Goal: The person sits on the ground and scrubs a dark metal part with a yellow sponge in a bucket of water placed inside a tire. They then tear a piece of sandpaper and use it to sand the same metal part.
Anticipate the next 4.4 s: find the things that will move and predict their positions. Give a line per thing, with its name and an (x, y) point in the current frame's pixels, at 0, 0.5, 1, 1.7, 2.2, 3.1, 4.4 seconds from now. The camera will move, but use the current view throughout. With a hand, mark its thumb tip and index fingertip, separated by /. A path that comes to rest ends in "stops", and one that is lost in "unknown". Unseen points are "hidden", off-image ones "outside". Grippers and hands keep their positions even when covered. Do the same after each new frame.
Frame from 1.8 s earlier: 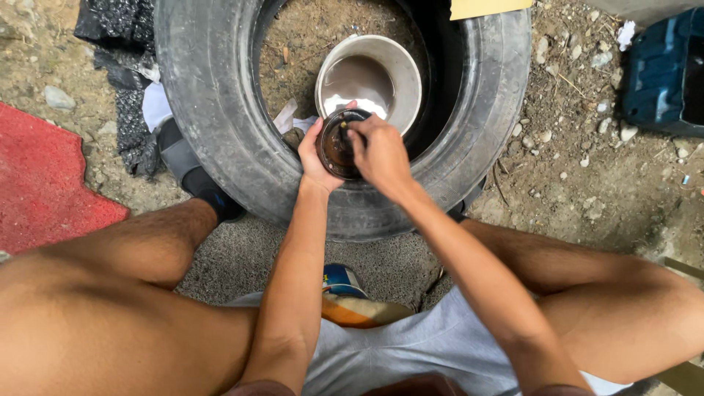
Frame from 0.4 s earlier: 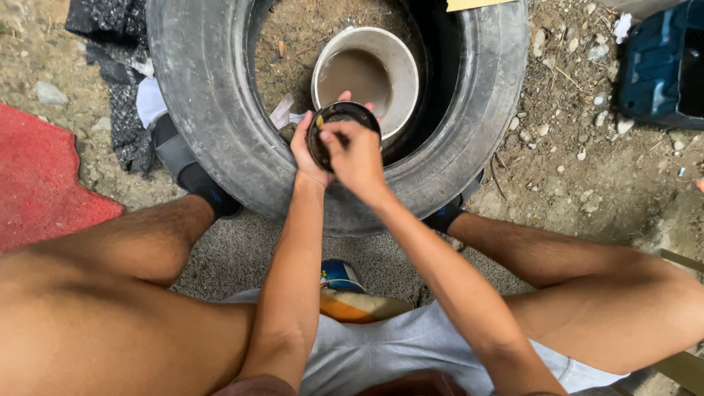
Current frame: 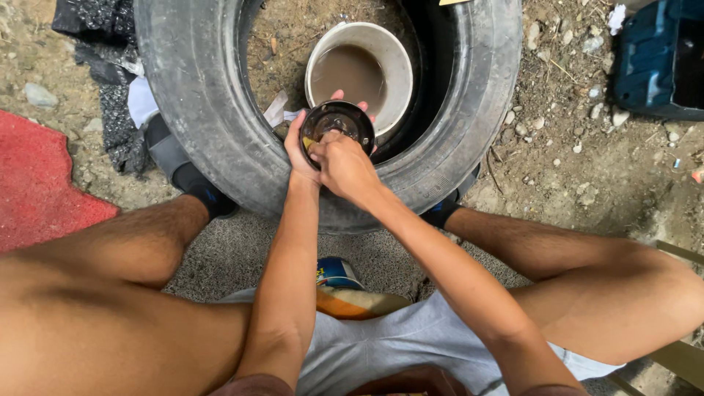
small yellow and black scrubbing piece: (309, 143) (312, 121) (309, 130) (344, 142) (321, 151) (322, 144) (319, 131)
right hand: (317, 156)/(305, 147) (313, 136)/(303, 127) (314, 145)/(301, 133) (352, 136)/(331, 126) (321, 145)/(320, 137) (314, 126)/(319, 123) (303, 138)/(310, 139)

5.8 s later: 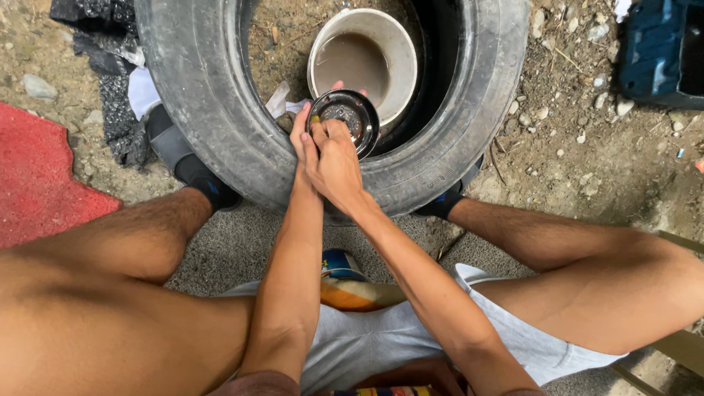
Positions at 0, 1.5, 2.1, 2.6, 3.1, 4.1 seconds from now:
round dark metal part: (344, 122) (336, 119) (356, 102) (358, 79) (354, 60) (355, 68)
small yellow and black scrubbing piece: (317, 121) hidden (383, 74) (365, 62) (347, 50) hidden
left hand: (306, 95)/(344, 72) (297, 95)/(333, 67) (337, 72)/(355, 52) (355, 32)/(356, 43) (346, 27)/(360, 40) (348, 21)/(355, 34)
right hand: (300, 133)/(307, 118) (312, 158)/(317, 124) (374, 59)/(376, 61) (357, 27)/(345, 30) (346, 67)/(346, 34) (360, 24)/(358, 42)

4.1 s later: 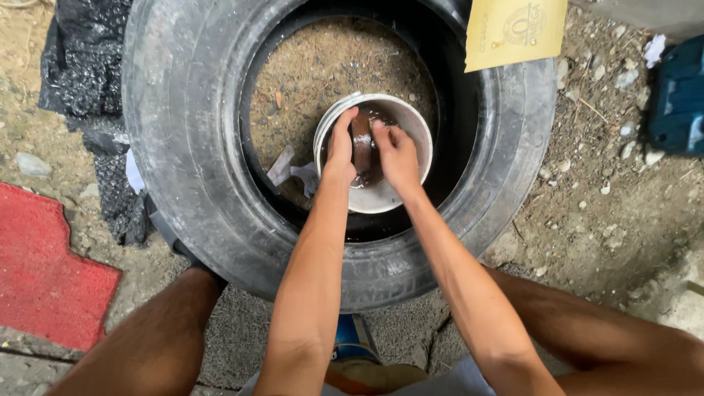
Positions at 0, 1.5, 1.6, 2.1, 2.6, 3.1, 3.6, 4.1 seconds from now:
round dark metal part: (364, 145) (375, 148) (374, 151) (356, 170) (337, 213) (342, 234) (336, 241) (341, 244)
small yellow and black scrubbing piece: hidden hidden hidden hidden hidden (402, 187) (353, 227) (321, 243)
left hand: (357, 98)/(364, 103) (362, 108)/(380, 110) (363, 115)/(381, 111) (342, 159)/(362, 111) (275, 197)/(323, 146) (287, 217)/(329, 178) (289, 218)/(331, 183) (290, 229)/(334, 190)
right hand: (370, 108)/(368, 119) (400, 128)/(400, 106) (408, 127)/(395, 118) (321, 170)/(332, 130) (361, 173)/(363, 162) (413, 176)/(399, 158) (355, 217)/(343, 210) (310, 244)/(322, 223)

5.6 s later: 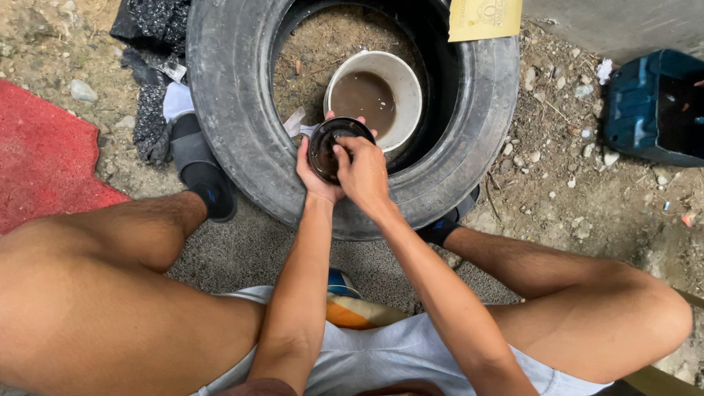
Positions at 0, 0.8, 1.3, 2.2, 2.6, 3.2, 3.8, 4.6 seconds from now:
round dark metal part: (336, 148) (351, 142) (340, 146) (349, 154) (351, 155) (346, 153) (348, 152) (356, 156)
small yellow and black scrubbing piece: (336, 144) (322, 145) (328, 144) (337, 167) (341, 176) (355, 131) (342, 170) (370, 153)
left hand: (301, 128)/(335, 97) (306, 125)/(341, 98) (302, 129)/(339, 102) (313, 130)/(350, 108) (317, 130)/(355, 110) (315, 127)/(350, 106) (314, 129)/(353, 113) (333, 132)/(363, 119)
right hand: (334, 147)/(334, 139) (325, 150)/(323, 143) (330, 157)/(326, 145) (357, 186)/(352, 180) (346, 192)/(337, 179) (366, 151)/(361, 133) (358, 177)/(338, 159) (387, 168)/(387, 161)

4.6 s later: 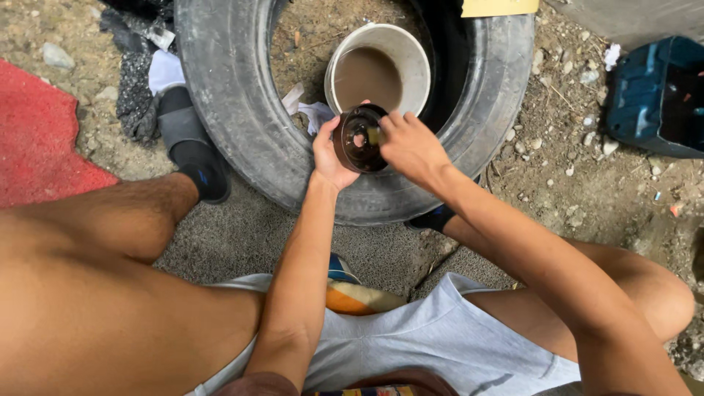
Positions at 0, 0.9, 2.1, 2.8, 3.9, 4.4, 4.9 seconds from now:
round dark metal part: (360, 139) (364, 135) (366, 140) (360, 133) (381, 65) (411, 66) (398, 152)
small yellow and black scrubbing piece: (374, 135) (349, 151) (377, 146) (384, 103) hidden hidden hidden
yellow-backed sandpaper sheet: (499, 8) (499, 8) (499, 8) (499, 8) (499, 8) outside outside
left hand: (336, 111)/(368, 99) (340, 115)/(369, 96) (337, 115)/(370, 99) (328, 116)/(360, 98) (379, 111)/(376, 64) (373, 53)/(381, 62) (383, 194)/(385, 143)
right hand: (392, 152)/(391, 145) (356, 163)/(343, 156) (387, 163)/(385, 157) (397, 106)/(396, 102) (431, 69)/(435, 68) (464, 34)/outside outside

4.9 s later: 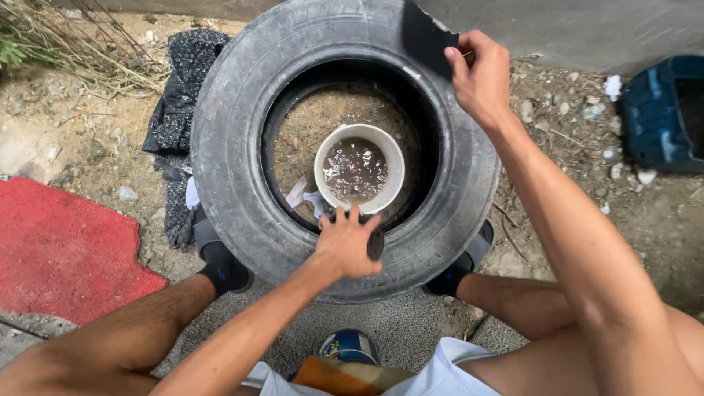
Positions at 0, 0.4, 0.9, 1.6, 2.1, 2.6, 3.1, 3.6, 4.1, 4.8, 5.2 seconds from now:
round dark metal part: (363, 236) (357, 273) (357, 278) (342, 284) stops
yellow-backed sandpaper sheet: (429, 40) (405, 99) (385, 142) (385, 112) (377, 96) (370, 141) (366, 165) (380, 190) (415, 145) (374, 198) (375, 205)
left hand: (373, 270)/(373, 221) (365, 309)/(373, 251) (376, 313)/(375, 243) (324, 122)/(325, 70) (309, 112)/(306, 66) (311, 128)/(313, 90) (350, 176)/(346, 136) (362, 181)/(358, 161) (354, 170)/(368, 140) (337, 192)/(340, 173) (334, 196)/(340, 179)
right hand: (449, 52)/(457, 51) (456, 75)/(453, 79) (447, 126)/(450, 134) (457, 93)/(469, 63) (431, 113)/(445, 58) (414, 121)/(418, 92) (390, 142)/(392, 118) (398, 127)/(397, 123) (388, 132)/(369, 131) (394, 150)/(388, 140) (401, 154)/(395, 147)

